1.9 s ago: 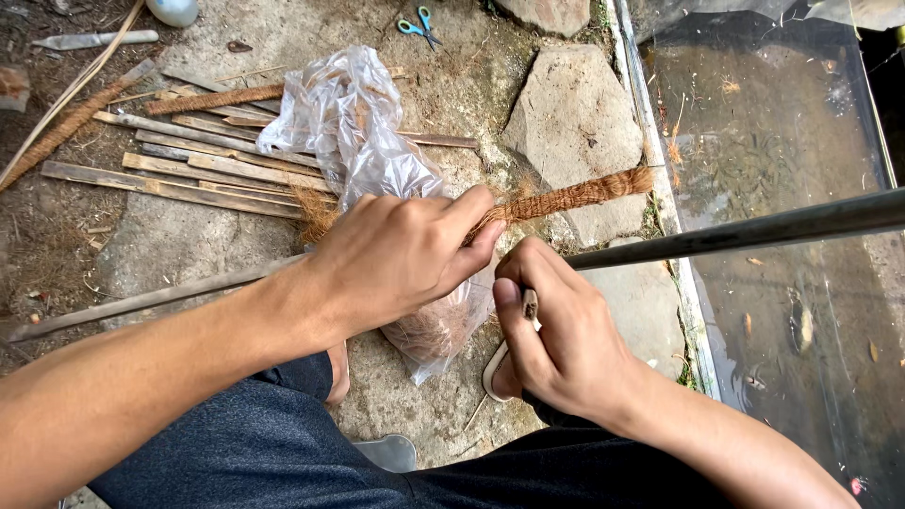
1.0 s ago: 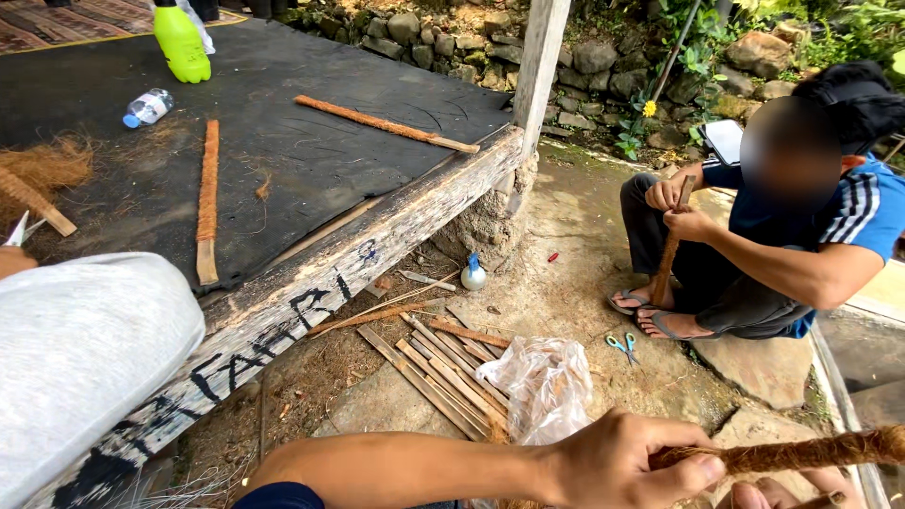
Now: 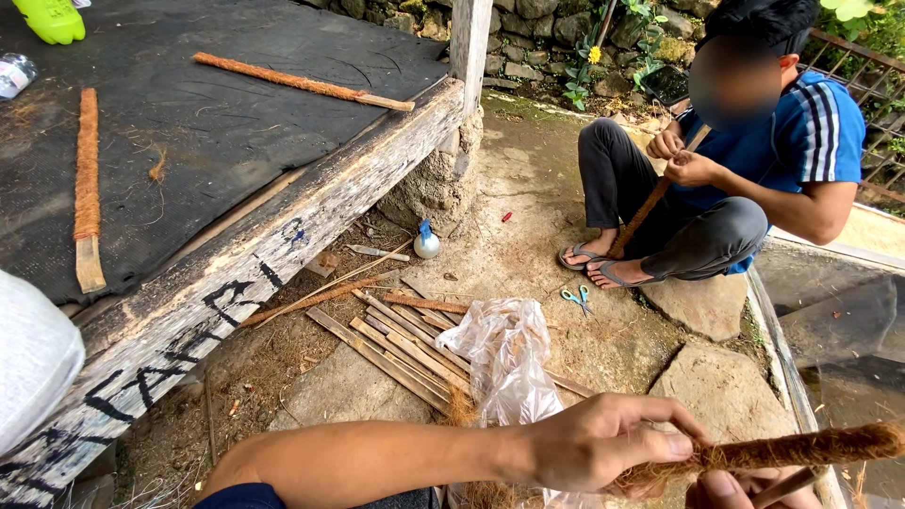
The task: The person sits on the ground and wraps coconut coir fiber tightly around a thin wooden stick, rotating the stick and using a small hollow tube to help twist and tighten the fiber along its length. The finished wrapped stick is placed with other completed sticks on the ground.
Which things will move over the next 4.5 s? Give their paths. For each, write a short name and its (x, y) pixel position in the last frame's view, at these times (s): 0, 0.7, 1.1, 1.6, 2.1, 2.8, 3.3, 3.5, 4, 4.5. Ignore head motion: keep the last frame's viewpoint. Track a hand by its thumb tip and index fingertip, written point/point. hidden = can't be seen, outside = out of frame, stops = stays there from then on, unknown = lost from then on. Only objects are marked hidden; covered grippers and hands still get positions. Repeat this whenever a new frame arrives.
coir-wrapped wooden stick: (707, 457) (659, 391) (666, 391) (656, 372) (649, 364) (637, 403) (642, 393) (653, 380) (657, 384) (650, 412)
small hollow bamboo tube: (785, 488) (757, 454) (730, 426) (723, 409) (708, 394) (693, 438) (710, 426) (712, 410) (670, 453) (691, 462)
left hand: (677, 450)/(695, 460) (653, 406)/(655, 405) (633, 397)/(633, 440) (627, 380)/(649, 401) (620, 371)/(605, 400) (617, 388)/(595, 443) (629, 413)/(641, 417) (628, 391)/(624, 413) (626, 390)/(615, 419) (617, 398)/(606, 451)
right hand: (717, 463)/(716, 442) (714, 450)/(717, 460) (680, 423)/(691, 429) (671, 409)/(667, 407) (662, 402)/(666, 407) (645, 431)/(636, 400) (660, 421)/(675, 429) (665, 416)/(672, 423) (647, 439)/(674, 463) (654, 453)/(661, 448)

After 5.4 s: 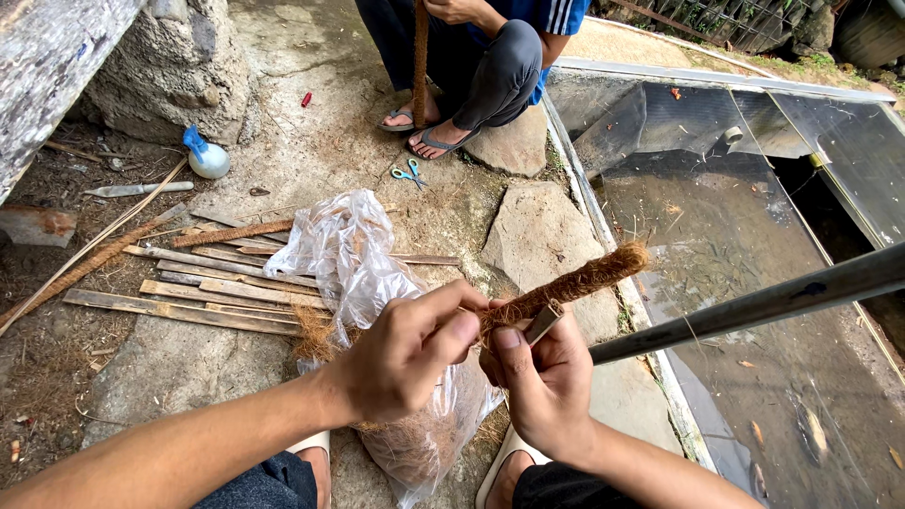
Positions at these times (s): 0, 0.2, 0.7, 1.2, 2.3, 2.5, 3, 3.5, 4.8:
coir-wrapped wooden stick: (501, 314) (499, 308) (483, 281) (492, 306) (492, 285) (493, 304) (509, 306) (509, 298) (497, 316)
small hollow bamboo tube: (542, 324) (543, 313) (543, 323) (547, 309) (552, 287) (542, 304) (572, 287) (565, 289) (557, 298)
left hand: (470, 324)/(488, 326) (481, 335)/(494, 322) (469, 297)/(474, 297) (467, 316)/(480, 344) (473, 299)/(483, 319) (467, 312)/(512, 298) (474, 347)/(490, 280) (453, 289)/(461, 287) (445, 272)/(454, 275)
right hand: (507, 335)/(506, 321) (513, 330)/(517, 331) (505, 328)/(524, 329) (509, 320)/(526, 312) (515, 305)/(519, 302) (511, 316)/(496, 289) (541, 300)/(511, 285) (535, 301)/(506, 285) (525, 313)/(492, 303)

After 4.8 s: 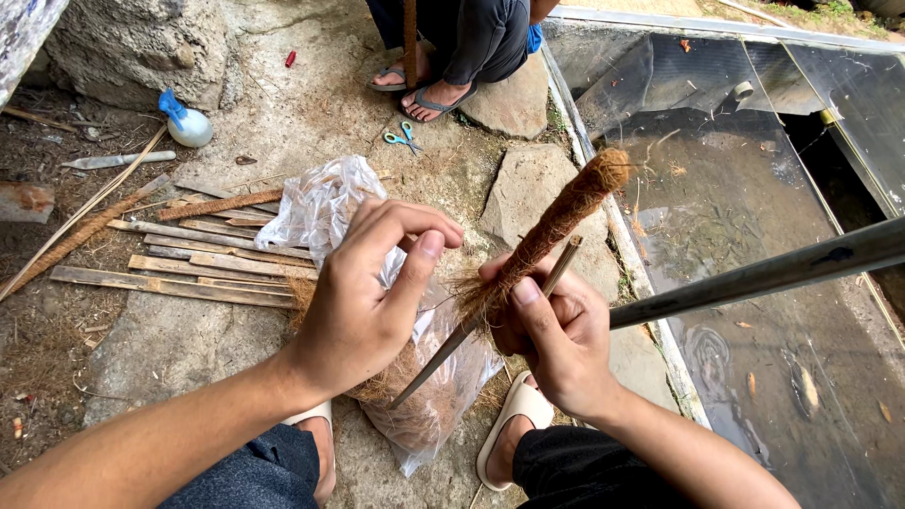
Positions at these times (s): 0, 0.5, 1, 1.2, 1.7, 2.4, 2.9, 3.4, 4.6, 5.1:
coir-wrapped wooden stick: (495, 288) (483, 298) (491, 295) (496, 290) (482, 272) (485, 319) (498, 303) (478, 268) (489, 276) (477, 267)
small hollow bamboo tube: (559, 269) (549, 280) (551, 289) (553, 294) (541, 299) (551, 307) (554, 292) (547, 288) (548, 261) (543, 286)
left hand: (438, 244)/(448, 246) (505, 360)/(499, 278) (491, 319)/(503, 283) (478, 305)/(500, 287) (462, 283)/(479, 295) (463, 304)/(481, 356) (488, 349)/(512, 310) (468, 287)/(487, 291) (482, 297)/(495, 289) (466, 286)/(476, 284)
right hand: (525, 285)/(490, 274) (516, 293)/(493, 272) (513, 304)/(488, 278) (509, 309)/(491, 278) (507, 304)/(523, 306) (513, 317)/(528, 292) (519, 311)/(522, 289) (504, 301)/(517, 295) (514, 282)/(520, 277) (504, 292)/(528, 294)

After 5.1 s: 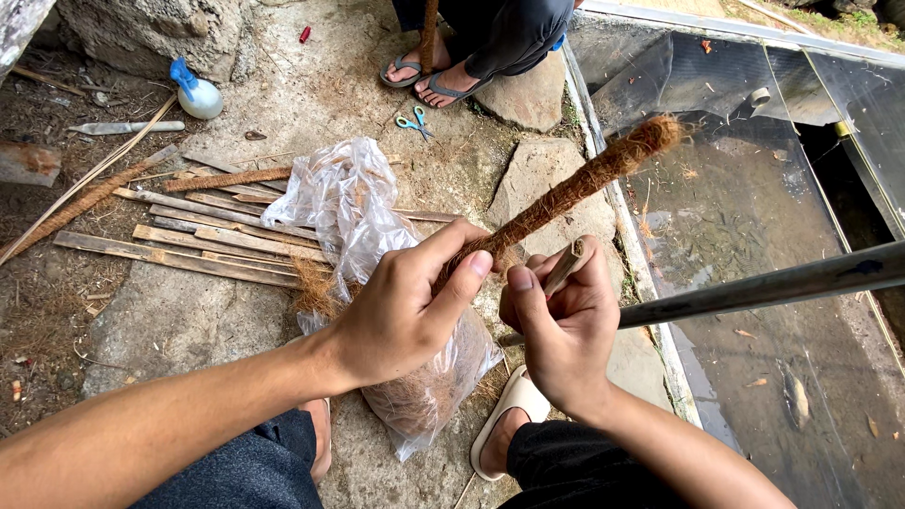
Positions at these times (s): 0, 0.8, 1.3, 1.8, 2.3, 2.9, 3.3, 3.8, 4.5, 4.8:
coir-wrapped wooden stick: (495, 245) (481, 242) (497, 271) (493, 330) (412, 336) (409, 307) (423, 285) (455, 227) (429, 195) (425, 184)
small hollow bamboo tube: (561, 269) (565, 301) (566, 279) (532, 277) (493, 281) (508, 285) (530, 273) (516, 285) (488, 303) (484, 297)
left hand: (483, 263)/(492, 262) (464, 260)/(471, 289) (470, 280)/(472, 326) (479, 337)/(469, 345) (483, 379)/(464, 361) (473, 327)/(449, 314) (462, 288)/(448, 282) (448, 237)/(434, 244) (424, 205)/(413, 224) (417, 196)/(408, 221)
right hand: (520, 274)/(545, 276) (523, 299)/(549, 307) (523, 282)/(533, 285) (501, 298)/(538, 283) (475, 300)/(512, 303) (475, 288)/(501, 321) (493, 265)/(488, 298) (486, 277)/(478, 304) (536, 244)/(497, 303) (527, 250)/(495, 300)

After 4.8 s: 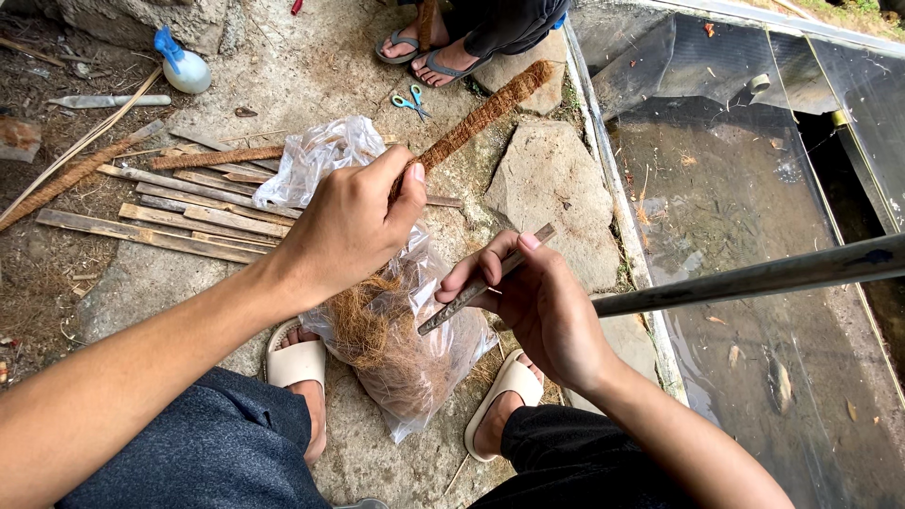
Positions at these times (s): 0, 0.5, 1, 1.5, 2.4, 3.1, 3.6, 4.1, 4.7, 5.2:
coir-wrapped wooden stick: (424, 163) (424, 163) (426, 166) (396, 167) (419, 156) (445, 262) (387, 266) (449, 220) (451, 209) (454, 214)
small hollow bamboo tube: (485, 280) (478, 286) (513, 241) (501, 207) (497, 208) (484, 208) (485, 200) (505, 234) (521, 277) (520, 268)
left hand: (416, 174)/(406, 201) (415, 177)/(403, 201) (421, 181)/(415, 207) (426, 157)/(424, 163) (420, 164)/(439, 152) (463, 284)/(469, 264) (457, 321)/(470, 291) (459, 230)/(441, 218) (448, 227)/(431, 216) (447, 230)/(431, 233)
right hand: (530, 232)/(496, 284) (518, 240)/(492, 290) (504, 239)/(498, 258) (470, 191)/(470, 207) (472, 196)/(474, 213) (455, 207)/(457, 207) (461, 202)/(466, 216) (485, 245)/(481, 270) (493, 267)/(493, 293) (492, 258)/(486, 282)

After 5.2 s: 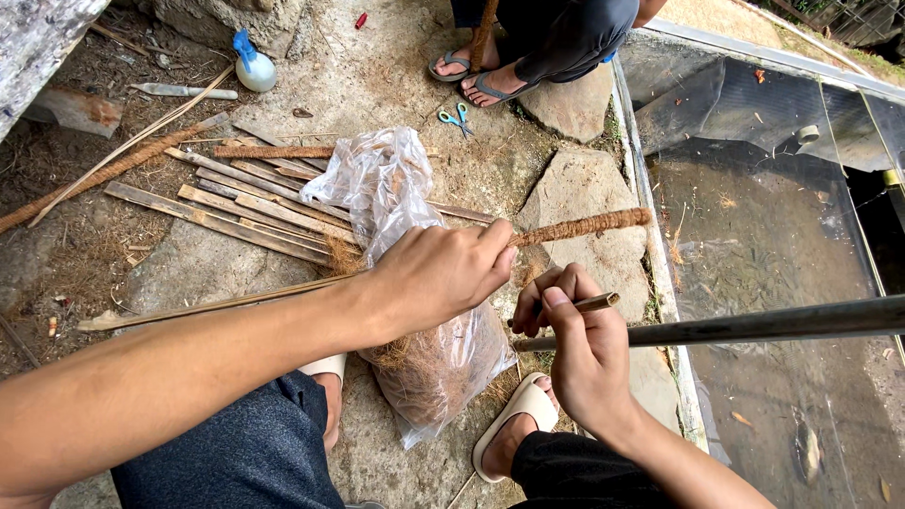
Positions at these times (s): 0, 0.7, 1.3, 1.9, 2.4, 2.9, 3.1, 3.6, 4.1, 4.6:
coir-wrapped wooden stick: (515, 240) (530, 240) (544, 259) (547, 254) (520, 238) (534, 272) (528, 285) (543, 255) (543, 274) (540, 286)
small hollow bamboo tube: (583, 307) (605, 314) (606, 311) (618, 278) (593, 279) (601, 292) (589, 310) (593, 275) (605, 303) (605, 295)
left hand: (507, 257)/(488, 257) (525, 256)/(516, 260) (523, 266)/(518, 309) (533, 273)/(540, 269) (513, 221)/(493, 264) (524, 256)/(502, 314) (510, 267)/(543, 290) (525, 257)/(506, 286) (529, 265)/(505, 315) (524, 272)/(558, 292)
right hand: (553, 292)/(543, 316) (548, 283)/(574, 332) (560, 283)/(589, 260) (565, 267)/(558, 268) (555, 273)/(574, 294) (555, 285)/(571, 276) (545, 297)/(544, 265) (553, 269)/(568, 277) (570, 296)/(589, 300) (567, 295)/(562, 273)

